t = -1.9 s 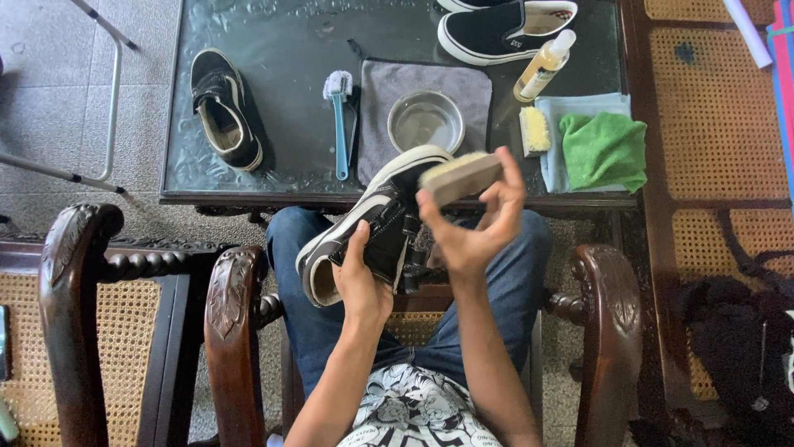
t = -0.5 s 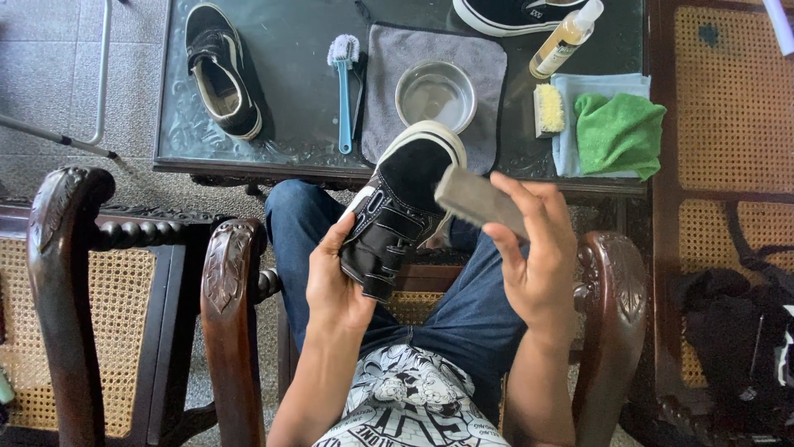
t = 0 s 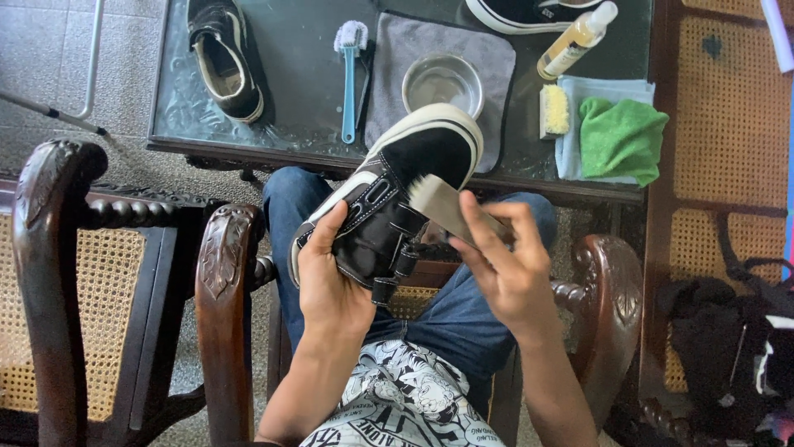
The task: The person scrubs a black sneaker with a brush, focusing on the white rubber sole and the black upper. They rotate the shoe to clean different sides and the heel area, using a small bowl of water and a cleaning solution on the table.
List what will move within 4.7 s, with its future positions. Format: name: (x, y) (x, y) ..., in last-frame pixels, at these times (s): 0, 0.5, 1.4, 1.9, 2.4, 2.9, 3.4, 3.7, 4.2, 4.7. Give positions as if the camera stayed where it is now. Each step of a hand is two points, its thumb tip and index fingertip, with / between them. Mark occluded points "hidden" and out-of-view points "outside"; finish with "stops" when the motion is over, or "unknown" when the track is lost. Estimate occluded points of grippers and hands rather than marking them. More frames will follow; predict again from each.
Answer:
black strap sneaker with white sole: (387, 199) (402, 190) (403, 188) (400, 197) (408, 197) (405, 201) (401, 197) (401, 194) (402, 197) (398, 190)
wooden block brush with pale bristles: (457, 212) (465, 146) (433, 151) (471, 173) (465, 154) (435, 161) (429, 160) (487, 131) (490, 120) (459, 152)
left hand: (340, 204)/(363, 191) (325, 198)/(387, 172) (343, 177)/(391, 166) (345, 189)/(389, 182) (321, 186)/(402, 173) (323, 193)/(409, 181) (321, 189)/(398, 175) (319, 194)/(393, 178) (331, 193)/(395, 185) (317, 193)/(391, 175)
right hand: (457, 243)/(459, 200) (477, 176)/(487, 129) (431, 176)/(422, 142) (477, 193)/(472, 155) (467, 180)/(481, 147) (436, 181)/(436, 157) (429, 180)/(431, 158) (483, 158)/(505, 135) (483, 150)/(500, 135) (460, 180)/(472, 161)

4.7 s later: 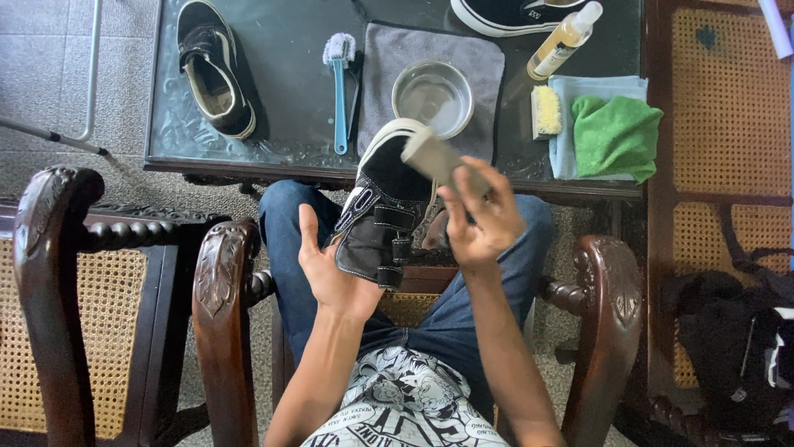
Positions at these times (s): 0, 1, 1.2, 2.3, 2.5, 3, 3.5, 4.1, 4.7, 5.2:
black strap sneaker with white sole: (385, 204) (369, 211) (381, 228) (372, 219) (380, 214) (396, 212) (382, 206) (373, 196) (388, 208) (392, 206)
wooden block brush with pale bristles: (442, 164) (427, 210) (410, 198) (450, 168) (502, 165) (519, 147) (451, 192) (479, 246) (432, 169) (456, 176)
left hand: (303, 210)/(376, 189) (284, 216)/(362, 193) (309, 216)/(390, 198) (343, 224)/(391, 194) (324, 209)/(381, 191) (308, 210)/(381, 198) (276, 204)/(371, 183) (277, 165)/(366, 168) (308, 165)/(388, 177) (302, 188)/(385, 187)
right hand: (444, 192)/(454, 173) (438, 231)/(434, 209) (417, 220)/(410, 201) (443, 192)/(457, 175) (499, 196)/(528, 179) (528, 178)/(553, 155) (455, 230)/(472, 202) (482, 240)/(461, 184) (437, 201)/(429, 167) (467, 204)/(470, 164)

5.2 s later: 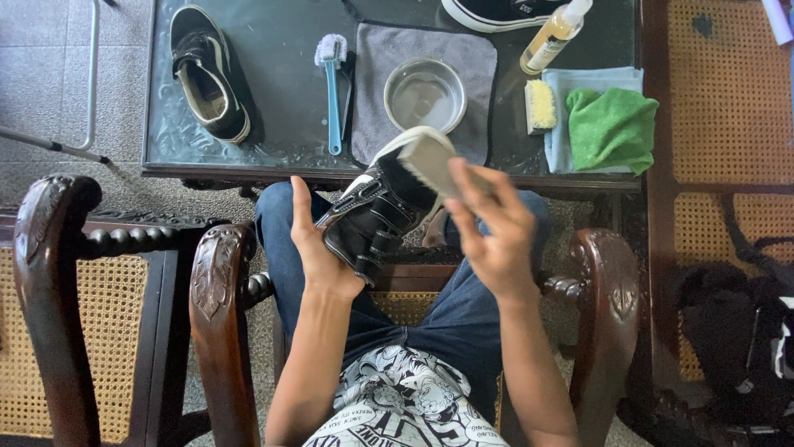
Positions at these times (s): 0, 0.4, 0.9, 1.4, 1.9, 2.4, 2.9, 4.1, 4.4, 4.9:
black strap sneaker with white sole: (382, 204) (347, 200) (388, 233) (384, 249) (370, 205) (379, 196) (368, 173) (380, 210) (369, 210) (372, 225)
wooden block brush with pale bristles: (442, 171) (497, 184) (480, 224) (448, 262) (475, 239) (398, 160) (439, 190) (454, 164) (424, 202) (441, 163)
left hand: (290, 188)/(375, 185) (334, 199)/(351, 172) (420, 290)/(416, 283) (352, 210)/(368, 227) (351, 196)/(391, 229) (366, 192)/(404, 189) (335, 184)/(362, 170) (373, 221)/(390, 252) (389, 229)/(389, 262) (414, 268)/(396, 285)
right hand: (453, 199)/(454, 158) (521, 205)/(492, 194) (464, 176)/(446, 232) (409, 255)/(417, 252) (535, 201)/(483, 200) (395, 184)/(409, 126) (439, 209)/(464, 170) (453, 192)/(446, 158) (429, 224)/(411, 196) (439, 184)/(421, 154)

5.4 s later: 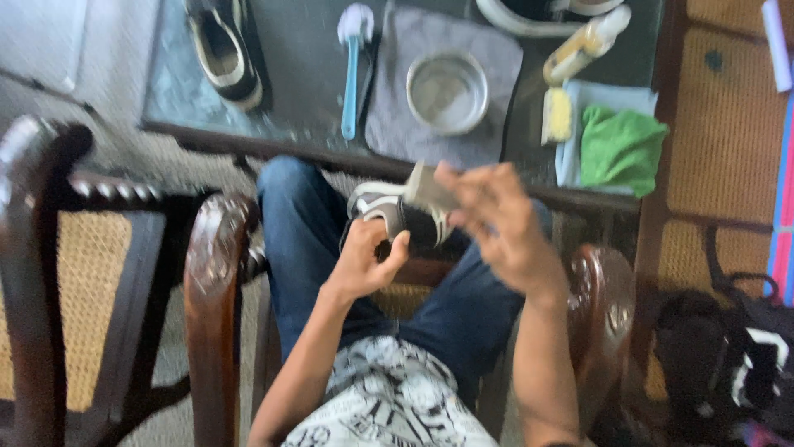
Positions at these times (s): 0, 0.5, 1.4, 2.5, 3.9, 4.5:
black strap sneaker with white sole: (393, 215) (396, 203) (404, 217) (416, 246) (423, 205) (411, 183)
wooden block brush with pale bristles: (440, 190) (432, 216) (454, 225) (446, 231) (473, 155) (449, 193)
left hand: (406, 232)/(387, 255) (421, 240)/(404, 257) (410, 236)/(389, 259) (424, 253)/(389, 268) (420, 224)/(380, 236) (431, 226)/(405, 237)
right hand: (455, 215)/(429, 176) (447, 227)/(416, 201) (458, 241)/(435, 213) (440, 246)/(423, 207) (450, 177)/(441, 152) (420, 246)/(415, 194)

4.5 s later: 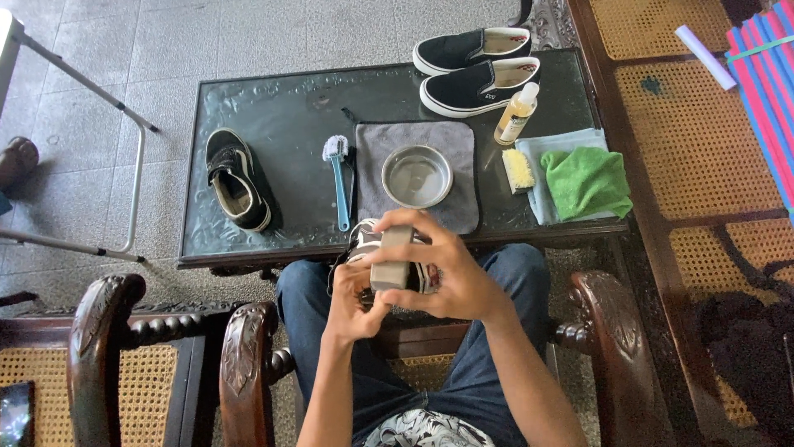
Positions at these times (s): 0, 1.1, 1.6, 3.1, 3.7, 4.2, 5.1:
black strap sneaker with white sole: (376, 257) (384, 224) (384, 203) (355, 216) (358, 215) (343, 234) (329, 259)
wooden block brush with pale bristles: (393, 258) (417, 215) (427, 208) (401, 207) (386, 229) (406, 235) (372, 241)
left hand: (397, 287)/(385, 303) (372, 228)/(384, 245) (382, 225)/(393, 212) (352, 231)/(355, 210) (373, 245)/(374, 261) (389, 261)/(384, 290) (378, 284)/(352, 313)
right hand: (380, 305)/(368, 265) (394, 249)/(398, 227) (400, 222)/(431, 200) (377, 210)/(398, 190) (364, 246)/(387, 209) (378, 250)/(418, 216) (380, 269)/(346, 225)

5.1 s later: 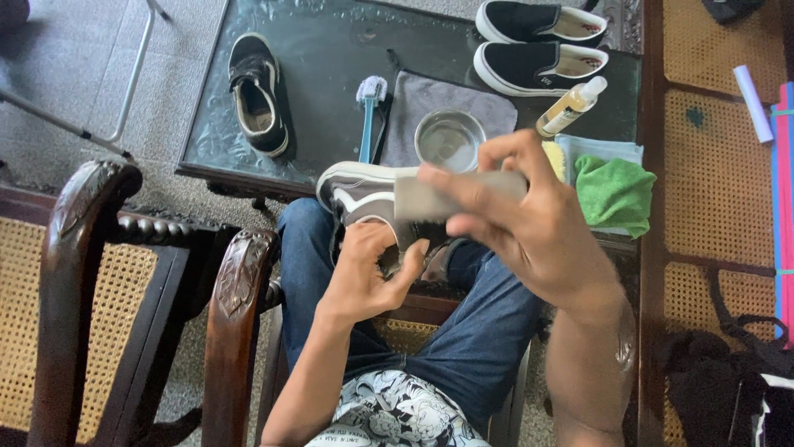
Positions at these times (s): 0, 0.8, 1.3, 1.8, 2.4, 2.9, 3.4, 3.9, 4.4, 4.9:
black strap sneaker with white sole: (378, 205) (410, 180) (407, 178) (399, 175) (406, 194) (408, 192) (412, 209) (415, 219) (421, 241) (427, 245)
wooden block brush with pale bristles: (457, 196) (454, 146) (452, 152) (474, 180) (479, 203) (476, 205) (480, 208) (488, 245) (480, 250) (473, 189)
left hand: (424, 244)/(390, 267) (422, 201)/(397, 215) (422, 202)/(414, 206) (426, 225)/(416, 224) (440, 240)/(426, 239) (435, 254)/(425, 251) (431, 264)/(409, 262) (422, 250)/(397, 262) (433, 282)/(394, 285) (389, 246)/(447, 245)
right hand: (458, 229)/(431, 171) (492, 151)/(450, 112) (456, 172)/(436, 122) (433, 210)/(456, 150) (467, 268)/(454, 181) (462, 268)/(440, 182) (482, 262)/(453, 180) (469, 269)/(452, 241) (463, 264)/(445, 234) (470, 197)/(445, 190)

